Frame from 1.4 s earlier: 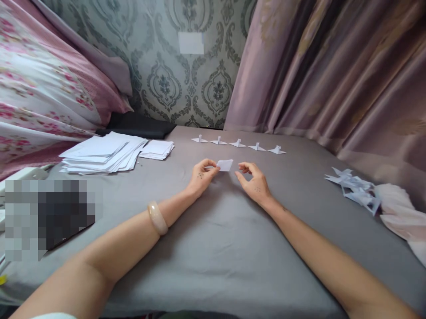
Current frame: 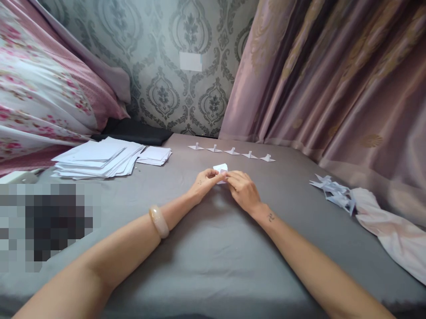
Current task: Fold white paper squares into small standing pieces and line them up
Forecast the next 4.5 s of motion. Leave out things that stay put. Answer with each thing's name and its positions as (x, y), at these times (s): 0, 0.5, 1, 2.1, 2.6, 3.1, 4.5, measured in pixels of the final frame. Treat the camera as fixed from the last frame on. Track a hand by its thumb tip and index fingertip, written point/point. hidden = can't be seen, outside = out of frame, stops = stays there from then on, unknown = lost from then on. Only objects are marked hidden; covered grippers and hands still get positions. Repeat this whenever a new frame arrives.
white paper square: (221, 172) (225, 180) (229, 179) (233, 181) (230, 180) (229, 180) (235, 181)
left hand: (225, 173)/(223, 177) (215, 186)/(215, 174) (220, 187)/(227, 188) (232, 185)/(229, 184) (224, 188)/(227, 182) (222, 184)/(223, 185) (231, 188)/(240, 193)
right hand: (228, 181)/(221, 182) (238, 185)/(233, 188) (240, 190)/(237, 193) (242, 190)/(241, 191) (243, 192)/(232, 194) (243, 194)/(229, 190) (253, 194)/(242, 193)

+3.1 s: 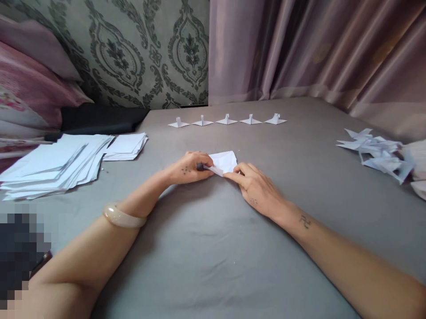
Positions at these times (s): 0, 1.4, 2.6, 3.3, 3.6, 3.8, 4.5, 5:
white paper square: (221, 164) (229, 165) (225, 162) (227, 168) (228, 167) (228, 167) (228, 165) (233, 166)
left hand: (211, 172)/(214, 173) (223, 177)/(237, 180) (216, 171)/(221, 166) (226, 180)/(221, 182) (225, 173)/(224, 174) (228, 174)/(226, 168) (225, 170)/(222, 155) (227, 179)/(235, 182)
right hand: (242, 180)/(223, 178) (255, 178)/(240, 178) (237, 172)/(238, 173) (243, 179)/(241, 183) (244, 179)/(243, 180) (244, 180)/(234, 182) (244, 184)/(231, 184) (251, 187)/(237, 192)

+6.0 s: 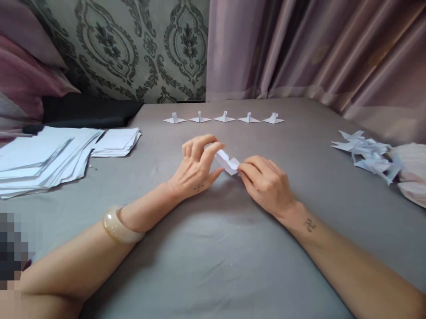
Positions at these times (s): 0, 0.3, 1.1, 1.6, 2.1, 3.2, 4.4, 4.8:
left hand: (225, 168)/(226, 152) (219, 174)/(222, 178) (225, 173)/(224, 170) (217, 171)/(227, 156) (228, 179)/(233, 179) (224, 177)/(233, 180) (227, 182)/(222, 183) (229, 178)/(226, 178)
right hand: (245, 172)/(239, 175) (247, 176)/(241, 177) (243, 177)/(242, 178) (245, 182)/(233, 182) (247, 184)/(235, 187) (252, 180)/(245, 176) (245, 181)/(243, 184) (243, 180)/(242, 181)

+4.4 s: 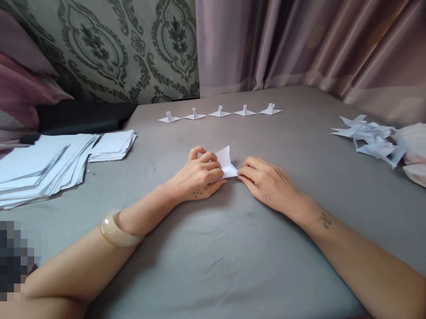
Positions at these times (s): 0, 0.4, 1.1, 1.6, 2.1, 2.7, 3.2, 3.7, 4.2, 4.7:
white paper square: (225, 163) (225, 163) (228, 164) (227, 163) (226, 163) (226, 163) (234, 179) (246, 174) (231, 156) (232, 158)
left hand: (224, 177)/(220, 179) (226, 174)/(223, 174) (221, 169)/(224, 165) (225, 179)/(231, 179) (224, 181)/(234, 179) (213, 163)/(227, 154) (229, 170)/(233, 172) (234, 171)/(238, 160) (221, 154)/(219, 145) (229, 164)/(227, 150)
right hand: (242, 175)/(241, 179) (240, 175)/(240, 175) (245, 181)/(233, 183) (253, 182)/(238, 185) (253, 176)/(243, 181) (239, 171)/(236, 177) (240, 166)/(239, 170) (261, 145)/(251, 147) (248, 157)/(249, 144) (246, 160)/(242, 153)

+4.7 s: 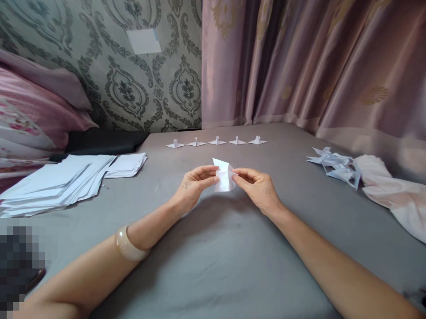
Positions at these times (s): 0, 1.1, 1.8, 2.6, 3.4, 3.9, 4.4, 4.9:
white paper square: (223, 175) (226, 184) (225, 191) (223, 185) (224, 184) (221, 180) (224, 185) (223, 185)
left hand: (220, 179)/(219, 169) (222, 180)/(222, 182) (225, 185)/(222, 186) (219, 177)/(217, 178) (220, 176)/(220, 180) (218, 174)/(218, 177) (222, 179)/(222, 181) (221, 179)/(219, 179)
right hand: (233, 177)/(231, 173) (231, 179)/(228, 180) (229, 188)/(223, 187) (229, 183)/(230, 178) (238, 184)/(233, 184) (232, 183)/(227, 182) (228, 183)/(230, 182) (227, 183)/(226, 184)

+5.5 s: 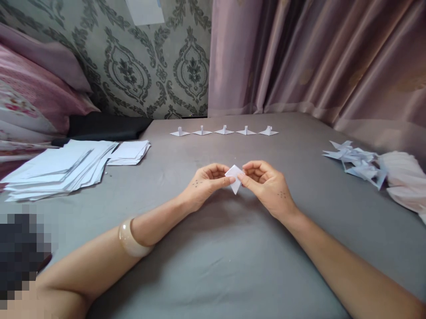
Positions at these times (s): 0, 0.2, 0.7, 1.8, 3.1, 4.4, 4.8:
white paper square: (234, 179) (233, 178) (232, 187) (233, 172) (235, 187) (224, 182) (225, 181)
left hand: (235, 179)/(233, 174) (234, 177)/(231, 176) (234, 177)/(229, 182) (235, 181)/(232, 185) (238, 183)/(233, 186) (217, 185)/(222, 180) (218, 176)/(220, 180)
right hand: (238, 176)/(244, 170) (237, 177)/(237, 172) (235, 179)/(234, 184) (234, 178)/(234, 182) (237, 176)/(236, 178) (234, 185)/(228, 181) (233, 177)/(229, 182)

